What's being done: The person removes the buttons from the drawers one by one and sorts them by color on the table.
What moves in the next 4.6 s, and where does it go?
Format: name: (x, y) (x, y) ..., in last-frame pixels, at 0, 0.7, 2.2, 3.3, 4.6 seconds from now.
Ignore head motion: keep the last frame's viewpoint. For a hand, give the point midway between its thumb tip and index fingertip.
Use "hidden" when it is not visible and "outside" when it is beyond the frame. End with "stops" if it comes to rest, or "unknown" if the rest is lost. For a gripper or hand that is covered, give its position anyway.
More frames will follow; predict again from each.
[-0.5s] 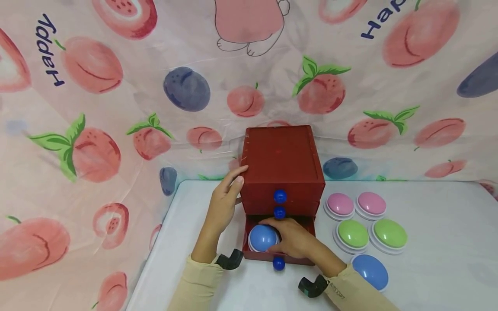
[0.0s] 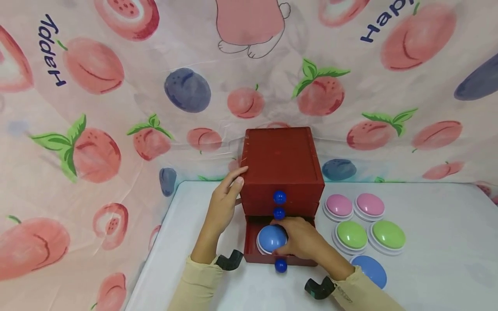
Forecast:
blue round button with white base: (272, 239) (281, 239) (344, 229) (407, 261) (410, 274)
right hand: (272, 239) (281, 238) (342, 228) (405, 257) (409, 274)

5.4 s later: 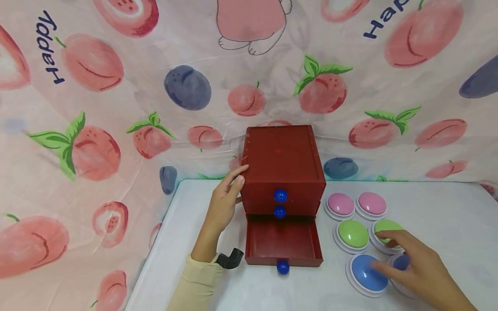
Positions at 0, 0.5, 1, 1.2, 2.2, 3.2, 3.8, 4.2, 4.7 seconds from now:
red drawer with blue knob: (283, 244) (283, 244) (283, 244) (284, 244) (282, 242) (280, 231) (280, 227) stops
right hand: (371, 248) (324, 246) (301, 255) (299, 257) (297, 256) (295, 233) (295, 225) (286, 234) (277, 238)

